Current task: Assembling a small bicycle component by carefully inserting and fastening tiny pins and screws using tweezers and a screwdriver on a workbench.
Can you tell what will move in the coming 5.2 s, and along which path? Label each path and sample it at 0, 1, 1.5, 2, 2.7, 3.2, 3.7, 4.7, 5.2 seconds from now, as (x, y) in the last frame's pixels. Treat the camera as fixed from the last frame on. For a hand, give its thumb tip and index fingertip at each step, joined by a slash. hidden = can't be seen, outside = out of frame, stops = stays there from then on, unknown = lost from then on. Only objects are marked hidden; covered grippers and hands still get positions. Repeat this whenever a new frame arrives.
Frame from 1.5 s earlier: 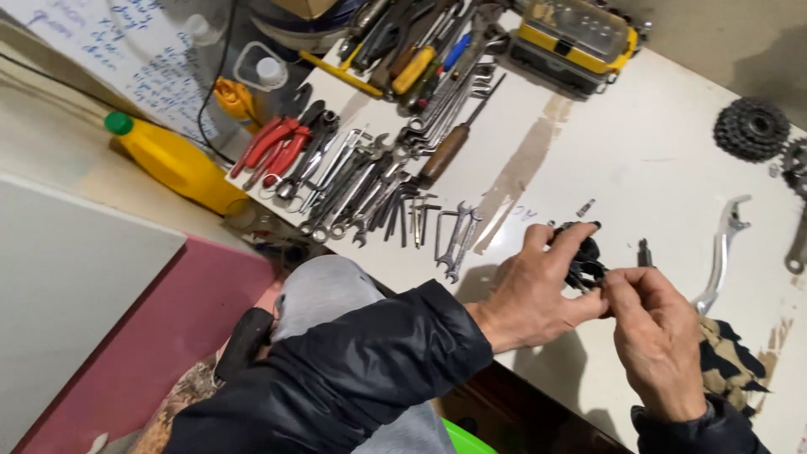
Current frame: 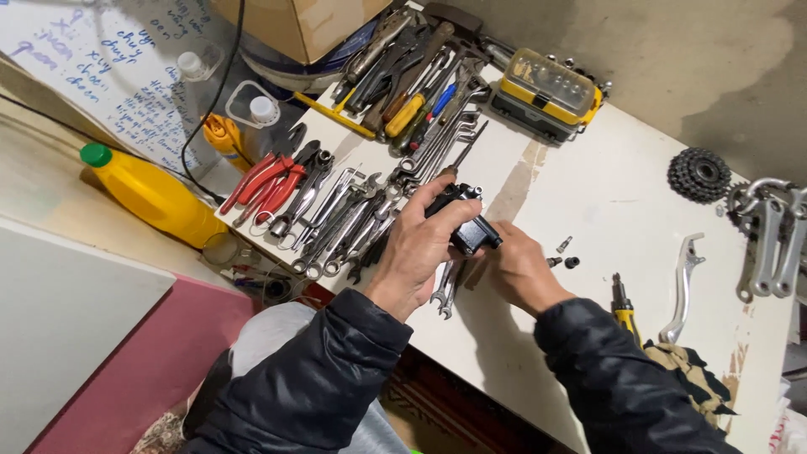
black brake lever housing: (467, 224) (608, 299) (591, 306) (573, 297) (565, 287) (565, 289) (562, 300) (573, 290) (568, 303)
long metal hex key: hidden (734, 351) (714, 348) (681, 344) (654, 349) (634, 345) (644, 350) (625, 349) (659, 354)
left hand: (484, 203)/(453, 178) (618, 265)/(609, 269) (613, 288)/(598, 278) (605, 300)/(575, 261) (590, 307)/(572, 265) (589, 307)/(572, 262) (589, 295)/(571, 271) (606, 313)/(585, 271) (592, 281)/(578, 284)
right hand: (481, 245)/(477, 234) (719, 365)/(713, 354) (709, 365)/(709, 353) (676, 358)/(683, 346) (647, 367)/(654, 351) (638, 369)/(627, 347) (638, 367)/(638, 354) (626, 366)/(605, 363) (651, 370)/(645, 352)

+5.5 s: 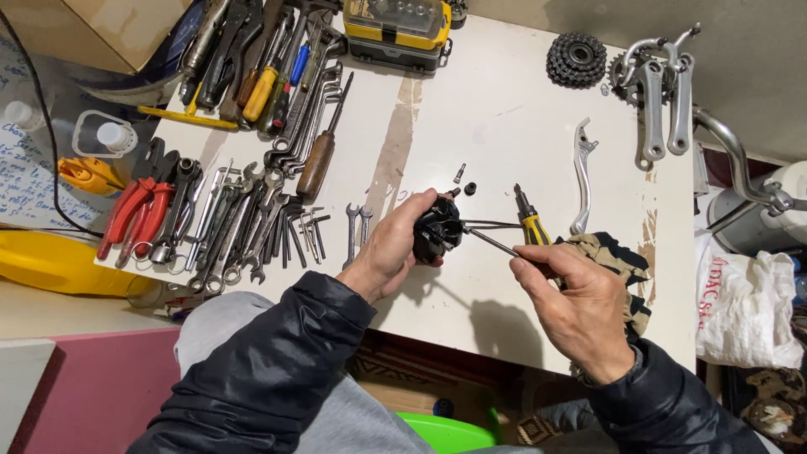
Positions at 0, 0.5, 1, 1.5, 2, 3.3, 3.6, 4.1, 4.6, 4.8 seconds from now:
black brake lever housing: (438, 228) (436, 231) (438, 237) (442, 223) (443, 231) (440, 218) (443, 220) (443, 224) (451, 213) (446, 208)
left hand: (429, 190)/(451, 198) (431, 195)/(444, 215) (442, 206)/(446, 224) (453, 214)/(453, 194) (453, 201)/(458, 206) (456, 226)/(450, 197) (465, 226)/(454, 212) (464, 233)/(452, 211) (471, 245)/(463, 185) (464, 236)/(454, 182)
right hand: (518, 263)/(516, 251) (514, 263)/(516, 252) (520, 261)/(509, 261) (521, 263)/(513, 270) (513, 260)/(511, 254) (513, 259)/(514, 254) (511, 258)/(514, 253) (518, 250)/(514, 252) (519, 267)/(499, 276) (518, 266)/(509, 257)

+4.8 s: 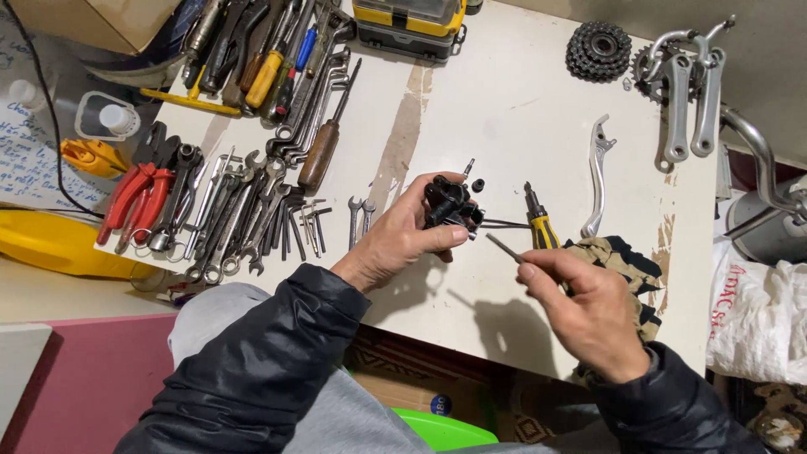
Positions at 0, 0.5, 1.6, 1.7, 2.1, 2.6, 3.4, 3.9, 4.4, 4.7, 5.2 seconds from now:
long metal hex key: (514, 256) (507, 258) (506, 271) (513, 264) (510, 256) (507, 253) (506, 271) (516, 259) (511, 256) (508, 255) (507, 273)
left hand: (468, 239)/(461, 180) (473, 241)/(466, 192) (474, 249)/(470, 195) (466, 233)/(464, 193) (465, 229)/(470, 195) (461, 239)/(462, 202) (469, 248)/(475, 190) (466, 235)/(464, 193) (474, 240)/(466, 216) (474, 239)/(462, 213) (473, 255)/(477, 195)
right hand: (524, 272)/(515, 261) (514, 268)/(515, 261) (520, 284)/(510, 295) (526, 278)/(511, 277) (521, 270)/(518, 259) (527, 261)/(518, 256) (524, 281)/(502, 288) (525, 273)/(516, 259) (522, 264)/(514, 259) (529, 263)/(520, 260) (525, 282)/(505, 293)

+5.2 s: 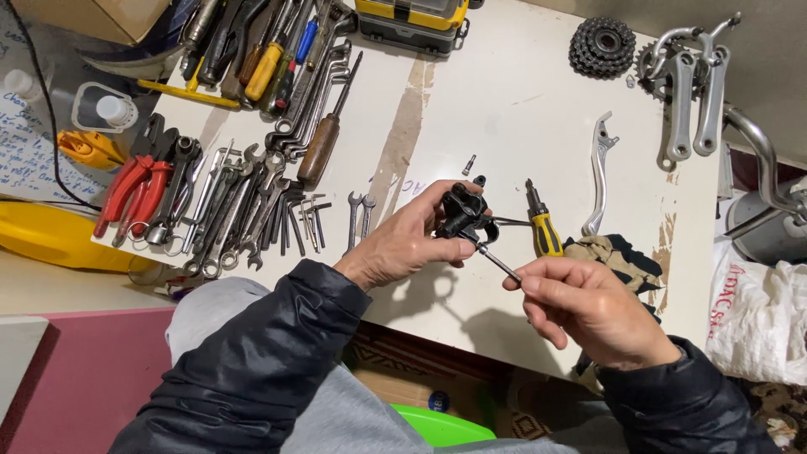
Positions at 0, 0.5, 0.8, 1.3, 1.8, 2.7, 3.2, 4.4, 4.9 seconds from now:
black brake lever housing: (464, 217) (456, 220) (454, 224) (464, 221) (455, 212) (449, 235) (452, 238) (459, 226) (452, 235)
long metal hex key: (509, 271) (517, 255) (513, 251) (514, 266) (520, 260) (510, 259) (509, 263) (521, 257) (506, 262)
left hand: (476, 253)/(480, 192) (478, 240)/(469, 214) (475, 232)/(436, 192) (478, 249)/(472, 205) (469, 230)/(437, 173) (475, 235)/(466, 234) (480, 240)/(471, 242) (476, 242)/(473, 212) (476, 248)/(468, 232)
right hand: (528, 280)/(507, 291) (527, 260)/(521, 252) (521, 264)/(529, 247) (528, 273)/(512, 276) (538, 272)/(520, 265) (524, 261)/(515, 254) (524, 266)/(513, 262) (536, 270)/(526, 262) (519, 265)/(510, 262)

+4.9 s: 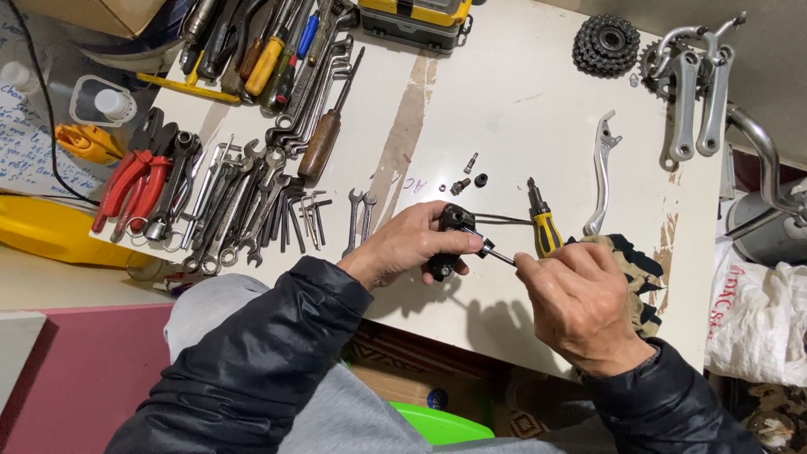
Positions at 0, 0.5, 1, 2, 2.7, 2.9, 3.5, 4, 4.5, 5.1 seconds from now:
long metal hex key: (509, 261) (514, 270) (525, 260) (511, 267) (526, 261) (517, 264) (508, 265) (511, 275) (525, 265) (516, 263)
left hand: (479, 246)/(470, 231) (479, 259)/(478, 194) (480, 249)/(474, 196) (481, 254)/(473, 213) (481, 253)/(476, 204) (485, 252)/(480, 213) (487, 255)/(464, 240) (485, 268)/(481, 217) (482, 255)/(469, 206) (485, 254)/(473, 215)
right hand: (522, 265)/(513, 261) (526, 271)/(509, 283) (532, 272)/(523, 263) (520, 279)/(513, 269) (533, 273)/(522, 267) (525, 276)/(522, 268) (522, 270)/(517, 262) (519, 282)/(515, 296) (531, 263)/(514, 272) (524, 268)/(522, 267)

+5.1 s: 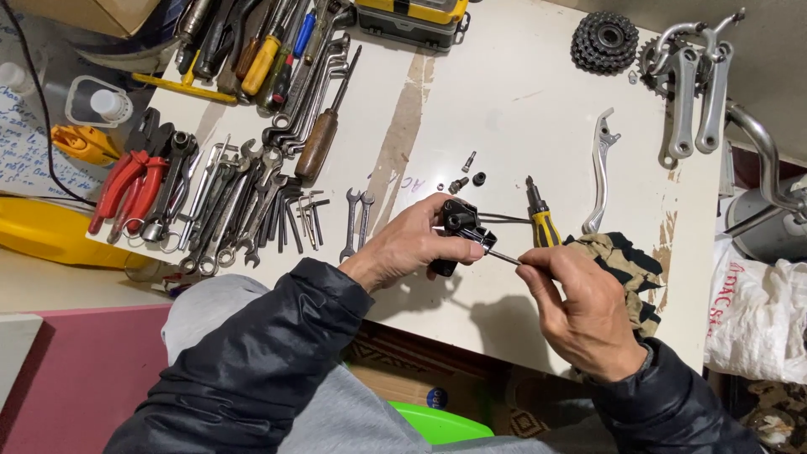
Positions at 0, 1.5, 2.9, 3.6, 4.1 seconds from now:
left hand: (483, 253)/(471, 214) (487, 270)/(473, 210) (486, 249)/(473, 216) (478, 252)/(466, 228) (485, 268)/(476, 202)
right hand: (523, 267)/(520, 265) (524, 267)/(503, 276) (519, 272)/(510, 268) (520, 265)/(513, 266) (524, 275)/(509, 291)

